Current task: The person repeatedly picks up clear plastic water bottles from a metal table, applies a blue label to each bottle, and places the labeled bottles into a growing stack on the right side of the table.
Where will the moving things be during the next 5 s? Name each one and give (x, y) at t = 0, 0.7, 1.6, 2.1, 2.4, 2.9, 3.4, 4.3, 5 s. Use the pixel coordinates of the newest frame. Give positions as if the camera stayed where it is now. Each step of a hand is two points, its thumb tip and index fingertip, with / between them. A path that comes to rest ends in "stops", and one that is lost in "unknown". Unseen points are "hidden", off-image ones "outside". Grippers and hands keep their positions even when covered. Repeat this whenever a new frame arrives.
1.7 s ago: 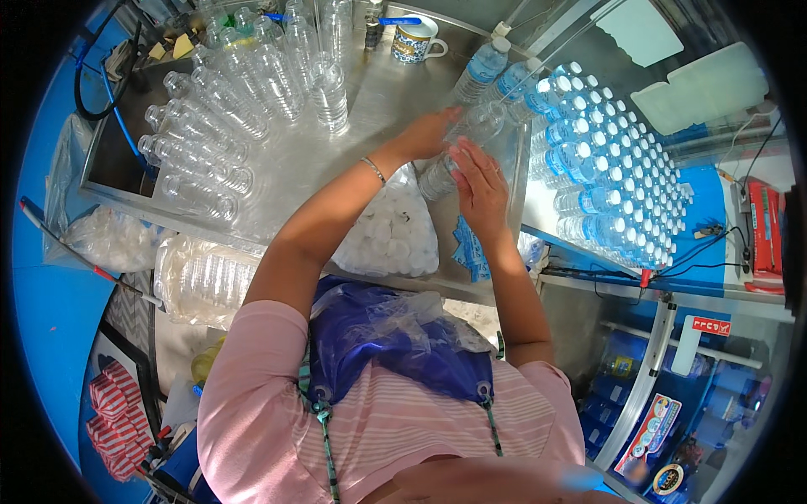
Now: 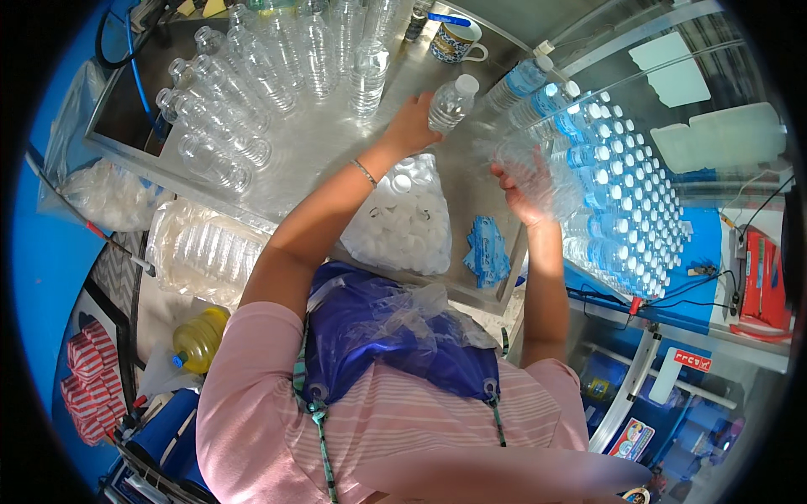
clear plastic bottle: (449, 107) (460, 91) stops
clear plastic bottle: (536, 175) (500, 131) (466, 127) stops
clear plastic bottle: (368, 81) (373, 70) (380, 107) (377, 123) (377, 123) (363, 125) (379, 115) (313, 102) (311, 103)
clear plastic bottle: hidden hidden hidden (310, 45) (356, 63) (377, 49) (374, 61) (373, 58) (440, 74)
white bottle cap: (467, 84) (482, 73) stops
white bottle cap: hidden hidden hidden (375, 76) (396, 76) (390, 87) (384, 99) (311, 83) (310, 83)
left hand: (442, 138)/(432, 97) (384, 108)/(366, 74) (384, 134)/(360, 94) (327, 58)/(305, 17) (363, 67)/(343, 25) (388, 74)/(367, 34) (388, 141)/(368, 96) (325, 119)/(297, 95) (327, 122)/(298, 95)
right hand: (532, 153)/(499, 150) (481, 147)/(517, 134) (386, 80)/(379, 74) (378, 72)/(366, 70) (398, 84)/(389, 68) (367, 115)/(360, 94) (358, 75)/(376, 35) (358, 60)/(391, 22) (411, 56)/(373, 83)

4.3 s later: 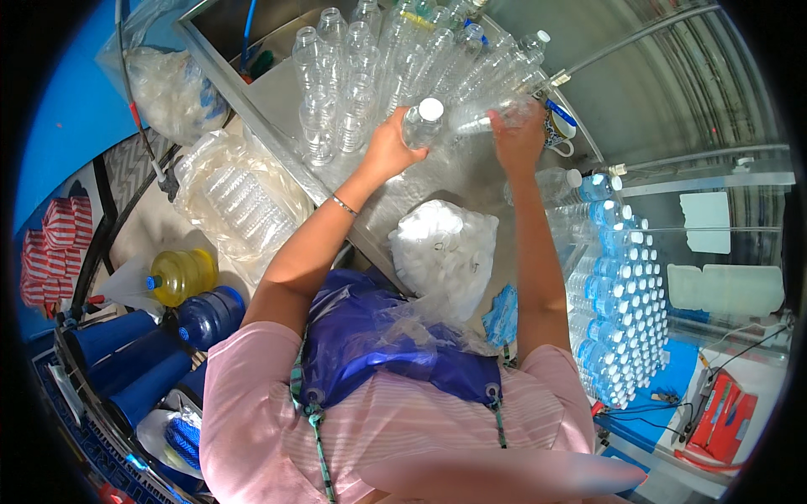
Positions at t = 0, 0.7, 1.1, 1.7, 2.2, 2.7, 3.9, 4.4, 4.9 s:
clear plastic bottle: (550, 186) (550, 186) (550, 186) (550, 186) hidden hidden (541, 182) (537, 218) (515, 224)
clear plastic bottle: (422, 126) (420, 126) (417, 128) (463, 163) (459, 224) (449, 227) (441, 141) stops
clear plastic bottle: (492, 118) (531, 157) (480, 136) (481, 132) stops
white bottle cap: (574, 179) (574, 179) (574, 179) (574, 179) (574, 179) (574, 179) (584, 166) (587, 184) (574, 197)
white bottle cap: (431, 110) (430, 109) (427, 109) (494, 132) (512, 160) (530, 194) (459, 119) stops
left hand: (427, 147)/(412, 112) (427, 150)/(413, 113) (426, 156)/(403, 114) (446, 202)/(450, 173) (455, 252)/(467, 241) (446, 254)/(457, 245) (517, 223)/(525, 157) (513, 265)/(521, 222) (483, 264)/(503, 224)
right hand: (482, 114)/(521, 97) (516, 131)/(474, 136) (480, 127)/(511, 105) (502, 136)/(497, 113) (536, 176)/(527, 164) (536, 179)/(523, 179) (584, 172)/(583, 157) (601, 191)/(587, 171) (567, 189)/(561, 196)

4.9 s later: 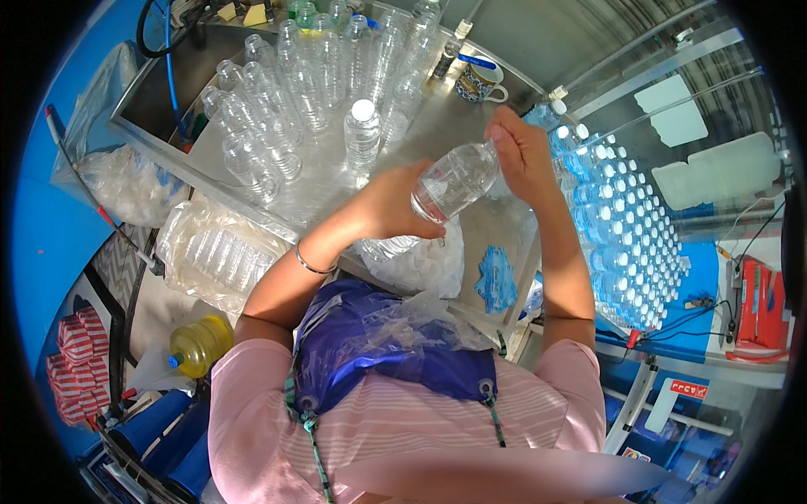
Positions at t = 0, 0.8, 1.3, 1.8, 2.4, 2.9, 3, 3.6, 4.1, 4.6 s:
clear plastic bottle: (451, 185) (467, 176) (449, 135) (456, 137) (456, 137) (452, 141) (454, 141) (463, 130) (458, 134) (438, 152)
white bottle cap: (507, 136) (505, 158) (460, 109) (474, 120) (474, 120) (474, 119) (474, 119) (476, 120) (477, 120) hidden
blue sleeve label: hidden hidden (495, 266) (488, 191) (477, 158) (486, 111) (483, 120) (473, 107) (459, 128) (431, 150)
blue sleeve label: hidden hidden hidden hidden (426, 141) (428, 112) (441, 110) (450, 109) (447, 126) (432, 126)
left hand: (435, 237)/(445, 190) (448, 214)/(439, 164) (457, 159)/(451, 120) (479, 206)/(488, 202) (456, 166)/(437, 154) (458, 141)/(434, 102) (465, 145)/(442, 99) (477, 144)/(453, 90) (466, 153)/(451, 106) (433, 132)/(440, 131)
right hand: (488, 131)/(490, 140) (519, 144)/(498, 147) (497, 269)/(505, 260) (487, 204)/(496, 189) (496, 150)/(501, 153) (500, 117)/(501, 107) (495, 110)/(493, 98) (492, 108)/(484, 96) (476, 130)/(471, 108) (438, 138)/(448, 126)

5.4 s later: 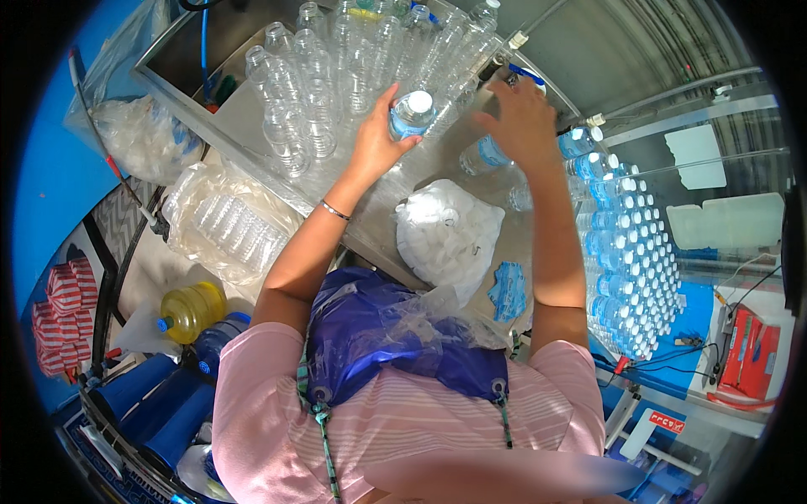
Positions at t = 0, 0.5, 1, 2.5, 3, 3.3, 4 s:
clear plastic bottle: (485, 154) (528, 133) (551, 124) stops
clear plastic bottle: (522, 197) (522, 197) (522, 197) (553, 185) (549, 187) (544, 189) (519, 191)
clear plastic bottle: (409, 121) (409, 130) (513, 122) (540, 111) stops
white bottle cap: (420, 102) (420, 110) (532, 108) (559, 92) stops
white bottle cap: hidden hidden hidden hidden (529, 210) (535, 206) (555, 192)
blue sleeve label: (493, 151) (539, 128) (559, 119) (560, 126) stops
blue sleeve label: (406, 125) (408, 137) (512, 123) (539, 106) stops
left hand: (418, 137)/(393, 86) (409, 157)/(390, 122) (497, 146)/(491, 122) (533, 209)/(540, 170) (521, 208)/(529, 174) (518, 208)/(527, 173) (389, 63)/(398, 42)
right hand: (491, 114)/(497, 91) (552, 108)/(554, 109) (573, 112)/(578, 105) (444, 254)/(439, 246) (529, 208)/(529, 202) (533, 188)/(532, 180) (555, 203)/(559, 184)

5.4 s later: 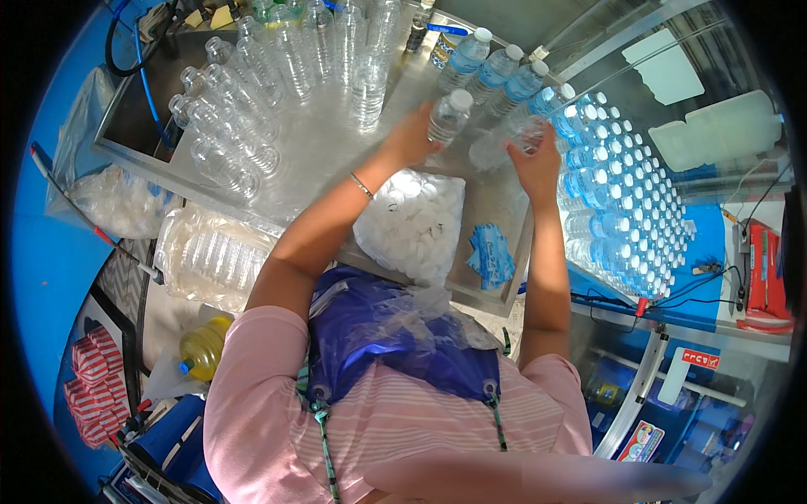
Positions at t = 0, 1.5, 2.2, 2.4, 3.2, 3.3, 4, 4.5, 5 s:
clear plastic bottle: (448, 120) (430, 113) (432, 107) (428, 114) (426, 112) (426, 112) (438, 101) (434, 107) (428, 144)
clear plastic bottle: (507, 140) (532, 175) (499, 137) (459, 136) stops
white bottle cap: (460, 100) (445, 91) (445, 84) (445, 86) (445, 85) (445, 85) (451, 89) (458, 80) (472, 85)
blue sleeve label: hidden hidden hidden hidden (472, 186) (462, 174) (438, 98) (433, 110) (429, 143)
left hand: (442, 145)/(435, 102) (429, 138)/(418, 102) (429, 135)/(417, 99) (419, 155)/(403, 121) (473, 183)/(476, 173) (460, 171)/(458, 155) (452, 120)/(431, 63) (441, 135)/(423, 80) (423, 180)/(436, 156)
right hand: (505, 143)/(535, 120) (524, 156)/(500, 159) (494, 144)/(532, 123) (501, 206)/(520, 192) (478, 183)/(486, 178) (467, 166)/(473, 164) (446, 98)/(450, 80) (449, 83)/(451, 67) (483, 78)/(467, 73)

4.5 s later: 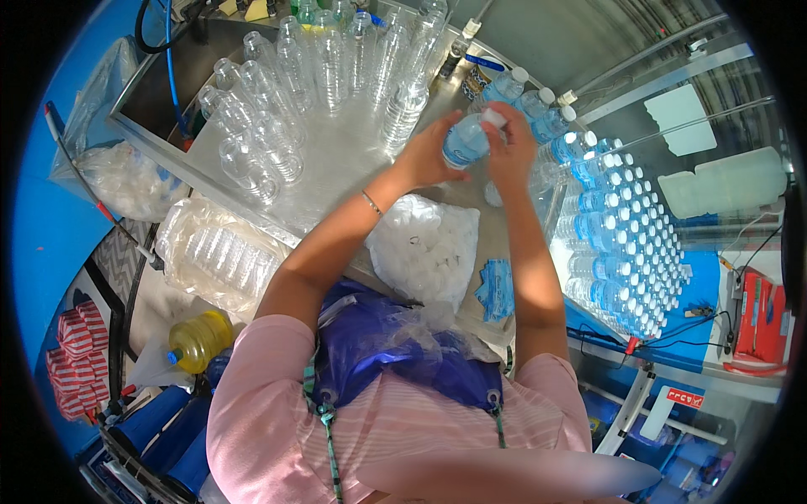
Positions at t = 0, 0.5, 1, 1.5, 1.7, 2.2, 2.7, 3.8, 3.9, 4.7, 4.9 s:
clear plastic bottle: (467, 141) (463, 182) (451, 175) (457, 117) (464, 86) stops
clear plastic bottle: (402, 115) (402, 115) (402, 115) (402, 115) (406, 105) (408, 99) (403, 105) (409, 163) (409, 163) (404, 165) (404, 167)
clear plastic bottle: hidden hidden hidden hidden hidden (279, 144) (279, 144) (277, 135) (276, 133) (417, 69) (419, 69)
white bottle cap: (494, 118) (511, 130) (497, 102) (486, 82) (483, 60) (484, 57) stops
white bottle cap: hidden hidden hidden hidden hidden hidden hidden (408, 115) (406, 113) (413, 147) (415, 149)
blue sleeve label: (464, 144) (463, 180) (447, 177) (463, 109) (468, 80) (470, 79) stops
left hand: (468, 169)/(458, 112) (457, 218)/(466, 193) (435, 216)/(427, 167) (419, 157)/(393, 109) (407, 143)/(379, 99) (416, 126)/(386, 94) (409, 133)/(382, 106) (326, 148)/(314, 115) (287, 138)/(272, 106) (423, 100)/(413, 55) (420, 102)/(407, 57)
right hand: (486, 121)/(489, 105) (524, 126)/(508, 116) (487, 117)/(489, 136) (469, 83)/(486, 76) (470, 62)/(483, 53) (481, 63)/(481, 49) (426, 252)/(428, 247) (405, 110)/(396, 104) (405, 108)/(395, 104) (407, 159)/(405, 137) (409, 155)/(408, 135)

